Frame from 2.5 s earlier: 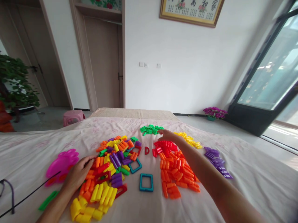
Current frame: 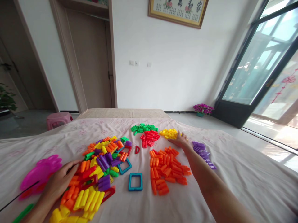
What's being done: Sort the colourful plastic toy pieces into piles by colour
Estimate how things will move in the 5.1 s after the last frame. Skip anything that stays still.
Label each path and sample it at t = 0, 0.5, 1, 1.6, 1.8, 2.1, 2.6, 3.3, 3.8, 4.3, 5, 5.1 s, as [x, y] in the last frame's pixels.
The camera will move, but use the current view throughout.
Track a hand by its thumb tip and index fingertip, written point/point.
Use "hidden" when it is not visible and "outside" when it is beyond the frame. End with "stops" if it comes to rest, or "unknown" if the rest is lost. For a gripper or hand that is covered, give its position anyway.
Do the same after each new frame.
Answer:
pile of orange blocks: [168, 169] [168, 169] [165, 169] [163, 165] [165, 161] [163, 159] [159, 163] stops
pile of purple blocks: [204, 154] [204, 154] [204, 154] [204, 154] [204, 154] [204, 154] [198, 153] [195, 151] stops
right hand: [168, 139]/[179, 131] [168, 134]/[174, 128] [174, 181]/[176, 156] [162, 201]/[155, 170] [153, 191]/[146, 174] [155, 177]/[151, 162] [190, 158]/[198, 146] [178, 139]/[179, 135] [128, 164]/[122, 157] [126, 155]/[125, 153] [162, 142]/[160, 142] [154, 143]/[152, 144]

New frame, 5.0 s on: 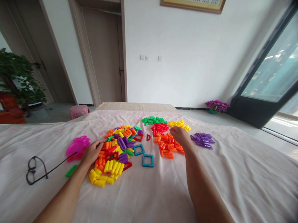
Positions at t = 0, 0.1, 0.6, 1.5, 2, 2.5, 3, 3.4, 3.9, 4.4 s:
left hand: [103, 144]/[105, 142] [103, 143]/[104, 141] [98, 142]/[99, 140] [98, 143]/[100, 142] stops
right hand: [172, 132]/[170, 132] [165, 132]/[162, 133] [139, 139]/[135, 132] [159, 131]/[154, 128] [175, 133]/[173, 131] [138, 138]/[132, 130] [136, 140]/[128, 133] [140, 133]/[138, 131] [167, 130]/[164, 129] [167, 128]/[165, 126]

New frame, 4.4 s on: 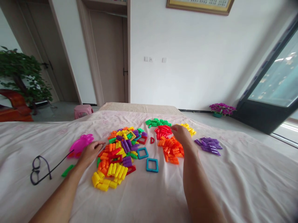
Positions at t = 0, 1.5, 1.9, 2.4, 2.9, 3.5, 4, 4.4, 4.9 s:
right hand: [173, 131]/[169, 129] [194, 127]/[194, 127] [194, 131]/[194, 127] [139, 150]/[133, 147] [144, 143]/[141, 143] [195, 133]/[195, 132] [182, 129]/[179, 127] [143, 149]/[137, 147] [190, 141]/[189, 137]

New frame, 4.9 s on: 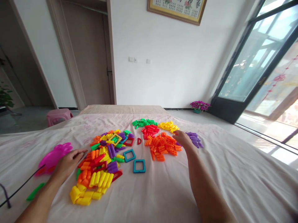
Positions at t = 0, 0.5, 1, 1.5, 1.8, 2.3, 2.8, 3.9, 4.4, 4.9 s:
purple ridged block: hidden hidden [112, 151] [112, 152] [122, 144] [130, 143] [134, 139] hidden hidden hidden
purple ridged block: [113, 167] [113, 167] [113, 167] [113, 167] [113, 167] [113, 167] [113, 167] [113, 167] [130, 159] [143, 138]
left hand: [84, 154]/[86, 151] [84, 154]/[86, 151] [85, 152]/[87, 151] [91, 160]/[94, 147] [98, 187]/[97, 157] [118, 153]/[116, 143] [117, 152]/[117, 150] [92, 149]/[91, 146] stops
right hand: [174, 137]/[173, 133] [186, 138]/[185, 138] [144, 141]/[140, 139] [114, 156]/[111, 148] [125, 148]/[122, 142] [130, 145]/[129, 141] [132, 142]/[131, 139] [179, 128]/[180, 123] [130, 164]/[128, 155] [145, 140]/[143, 138]

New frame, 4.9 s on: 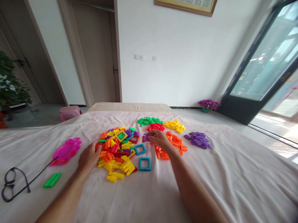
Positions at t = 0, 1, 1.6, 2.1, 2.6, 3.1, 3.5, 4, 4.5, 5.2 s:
purple ridged block: hidden hidden [129, 148] [173, 127] [177, 129] [182, 131] [182, 131] [182, 131] hidden hidden
yellow ridged block: hidden hidden hidden hidden [126, 147] [126, 147] [124, 148] [152, 125] hidden hidden
right hand: [150, 138]/[148, 136] [141, 141]/[137, 140] [134, 147]/[133, 145] [176, 129]/[176, 128] [175, 126]/[175, 124] [132, 149]/[126, 144] [129, 149]/[128, 147] [156, 127]/[157, 124] [182, 127]/[182, 124] [193, 132]/[194, 128]

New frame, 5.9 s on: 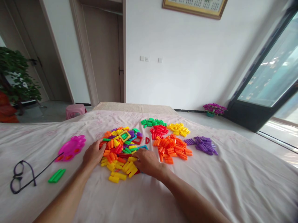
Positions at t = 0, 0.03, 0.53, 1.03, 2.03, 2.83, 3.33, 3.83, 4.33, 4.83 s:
yellow ridged block: [133, 159] [133, 159] [169, 129] hidden hidden hidden hidden hidden hidden hidden
yellow ridged block: [133, 172] [133, 172] [133, 172] [133, 172] [142, 148] hidden hidden hidden hidden hidden
right hand: [137, 163]/[133, 159] [137, 163]/[133, 159] [169, 131]/[169, 133] [180, 131]/[180, 127] [143, 150]/[143, 147] [169, 132]/[167, 129] [137, 157]/[132, 154] [144, 156]/[138, 153] [124, 177]/[121, 164] [122, 174]/[124, 168]

